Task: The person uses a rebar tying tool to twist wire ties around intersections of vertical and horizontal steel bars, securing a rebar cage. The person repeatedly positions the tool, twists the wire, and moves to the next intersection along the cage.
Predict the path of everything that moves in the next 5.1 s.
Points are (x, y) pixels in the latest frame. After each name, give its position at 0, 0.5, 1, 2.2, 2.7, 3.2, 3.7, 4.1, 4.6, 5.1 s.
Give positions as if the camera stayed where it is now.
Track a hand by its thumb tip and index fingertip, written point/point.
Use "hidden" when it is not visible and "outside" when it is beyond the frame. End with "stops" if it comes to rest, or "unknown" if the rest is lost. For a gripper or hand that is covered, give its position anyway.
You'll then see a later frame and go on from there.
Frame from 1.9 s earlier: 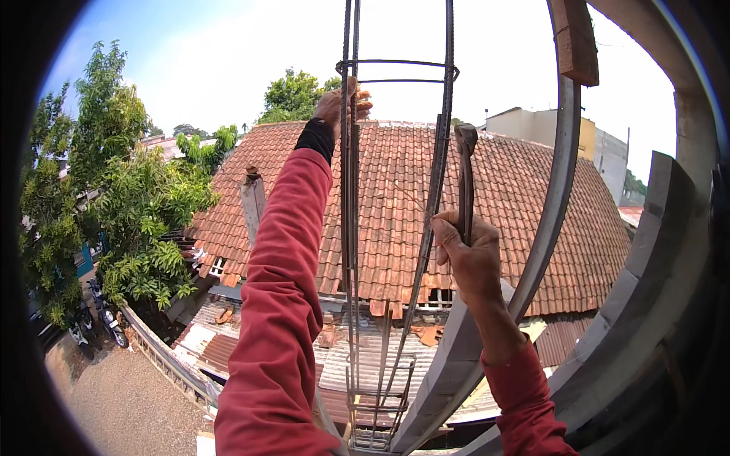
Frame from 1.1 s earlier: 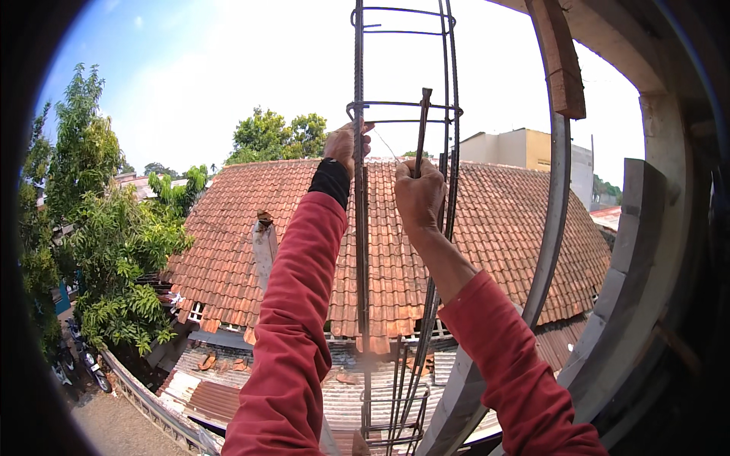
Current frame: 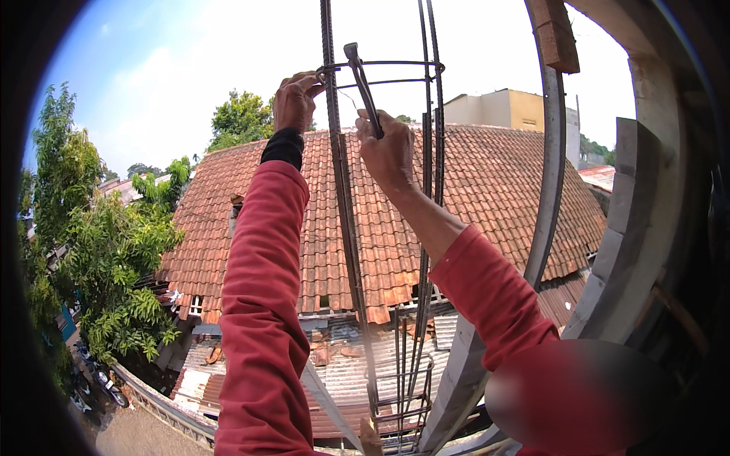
steel tying pincers: (365, 93) (330, 83) (341, 85) (359, 66) (327, 84) (408, 77) (421, 99) (387, 84) (385, 88) (383, 91)
thin tie wire: (346, 97) (327, 96) (346, 101) (349, 93) (351, 102) (353, 113) (359, 108) (356, 108) stops
left hand: (310, 90)/(322, 79) (320, 94)/(328, 85) (330, 77)/(339, 87) (331, 80)/(339, 83) (328, 84)/(337, 89) (331, 81)/(339, 85) stops
right hand: (363, 126)/(361, 124) (339, 104)/(343, 101) (362, 104)/(357, 100) (364, 92)/(357, 89) (345, 97)/(345, 95) (373, 86)/(372, 96) (456, 120)/(456, 101) (432, 103)/(421, 75) (414, 105)/(418, 77) (415, 105)/(416, 71)

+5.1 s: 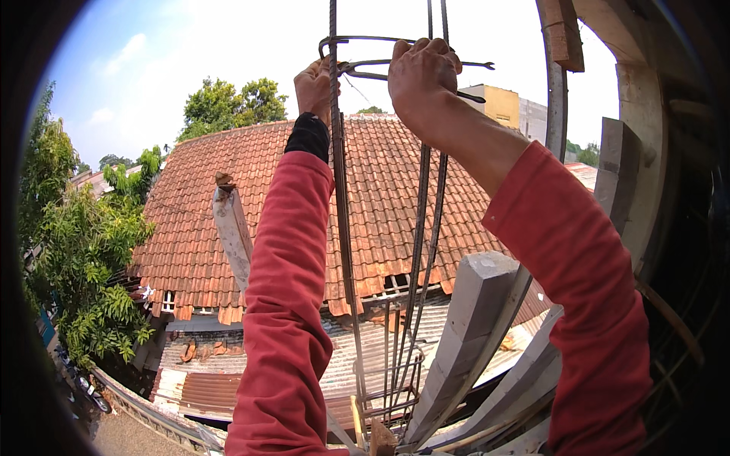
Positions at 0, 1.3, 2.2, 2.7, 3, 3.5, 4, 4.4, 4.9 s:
thin tie wire: (351, 84) (339, 67) hidden hidden hidden hidden hidden hidden hidden
left hand: (329, 56)/(339, 61) (335, 82)/(332, 64) (345, 78)/(332, 58) (348, 82)/(352, 64) (349, 75)/(352, 69) (348, 79)/(352, 70) stops
right hand: (421, 86)/(424, 53) (418, 78)/(413, 61) (435, 90)/(418, 54) (426, 61)/(427, 52) (443, 93)/(431, 59) (429, 104)/(433, 88) (408, 95)/(418, 106) (423, 75)/(430, 87) (454, 69)/(426, 53)

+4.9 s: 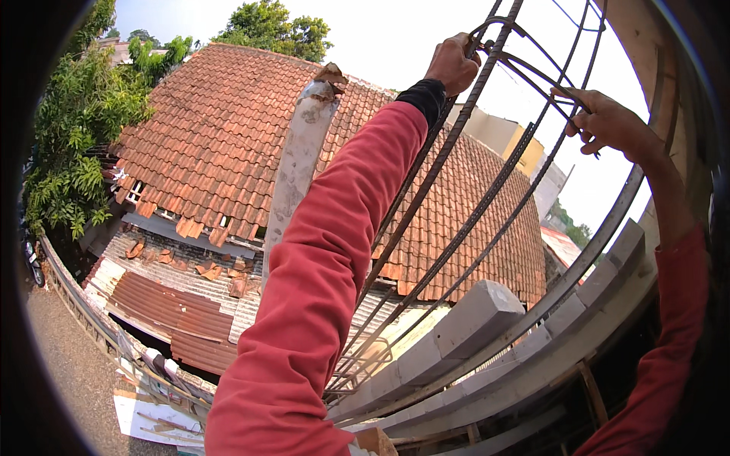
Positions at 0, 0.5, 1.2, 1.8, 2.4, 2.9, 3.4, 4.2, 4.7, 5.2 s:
steel tying pincers: (537, 82) (537, 79) (504, 106) (534, 78) (513, 113) (525, 100) (533, 84) (535, 78) (535, 91) (533, 90)
left hand: (470, 58)/(473, 56) (478, 57)/(486, 49) (473, 60)/(482, 56) stops
right hand: (582, 125)/(564, 94) (567, 102)/(560, 93) (505, 126)/(504, 152) (560, 94)/(563, 112) (510, 159)/(528, 136) (551, 114)/(527, 136) (561, 105)/(571, 90) (575, 110)/(576, 87) (551, 118)/(553, 124) (554, 113)/(547, 117)

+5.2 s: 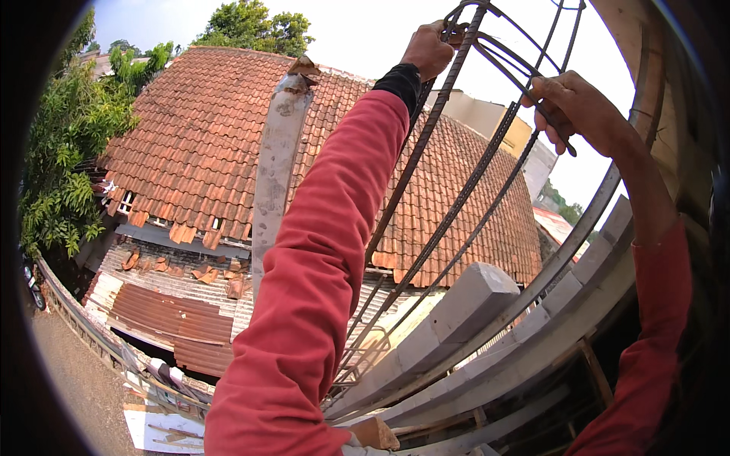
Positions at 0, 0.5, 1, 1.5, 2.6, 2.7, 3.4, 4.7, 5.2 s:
steel tying pincers: (512, 68) (568, 165) (501, 315) (426, 383) (409, 455) outside outside outside outside
left hand: (447, 48)/(459, 36) (456, 49)/(457, 37) (432, 71)/(419, 79) (391, 170)/(373, 161) outside/(314, 442) outside/(304, 453) outside outside outside
right hand: (534, 90)/(528, 95) (571, 209)/(557, 198) (502, 355)/(484, 344) (444, 404)/(430, 401) (425, 452)/(414, 455) (422, 455)/outside outside outside outside

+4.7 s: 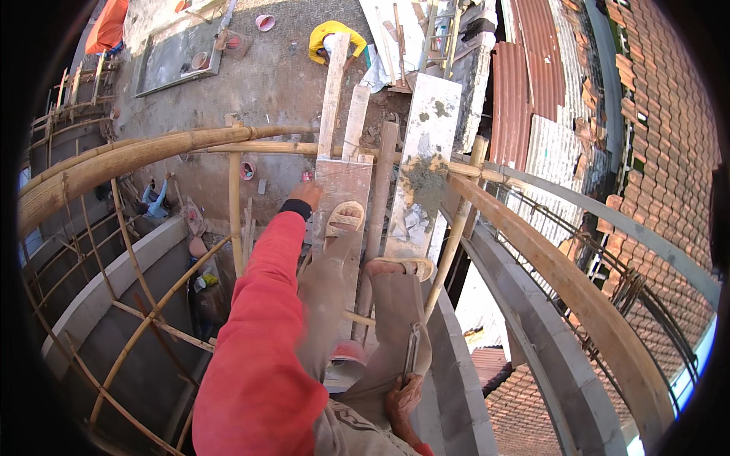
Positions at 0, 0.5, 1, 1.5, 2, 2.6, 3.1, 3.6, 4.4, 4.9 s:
steel tying pincers: (411, 356) (421, 371) hidden hidden hidden hidden hidden hidden hidden hidden
left hand: (317, 200)/(322, 195) (289, 278)/(296, 279) outside unknown
right hand: (399, 382)/(405, 381) (406, 398)/(424, 390) unknown

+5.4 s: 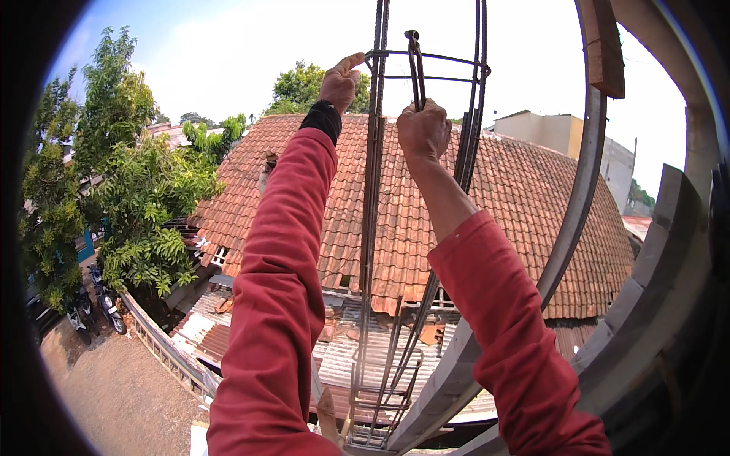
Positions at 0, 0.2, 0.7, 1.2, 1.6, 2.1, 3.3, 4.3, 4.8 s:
steel tying pincers: (416, 74) (395, 69) (384, 64) (398, 54) (408, 63) (412, 75) (413, 61) (441, 109) (443, 85)
thin tie wire: (388, 91) (384, 82) (381, 75) (381, 77) (383, 92) (381, 89) (393, 85) (404, 121) (404, 123)
left hand: (357, 72)/(363, 56) (368, 78)/(374, 53) (373, 67)/(379, 55) (362, 81)/(366, 79) (371, 77)/(377, 84) (385, 77)/(377, 84) (384, 80)/(390, 91) (378, 75)/(383, 73) (379, 73)/(385, 72)
right hand: (410, 110)/(414, 112) (401, 103)/(402, 102) (400, 89)/(395, 87) (397, 83)/(393, 87) (389, 89)/(387, 91) (379, 96)/(381, 94) (396, 86)/(396, 84) (434, 128)/(437, 130) (464, 106)/(472, 90)

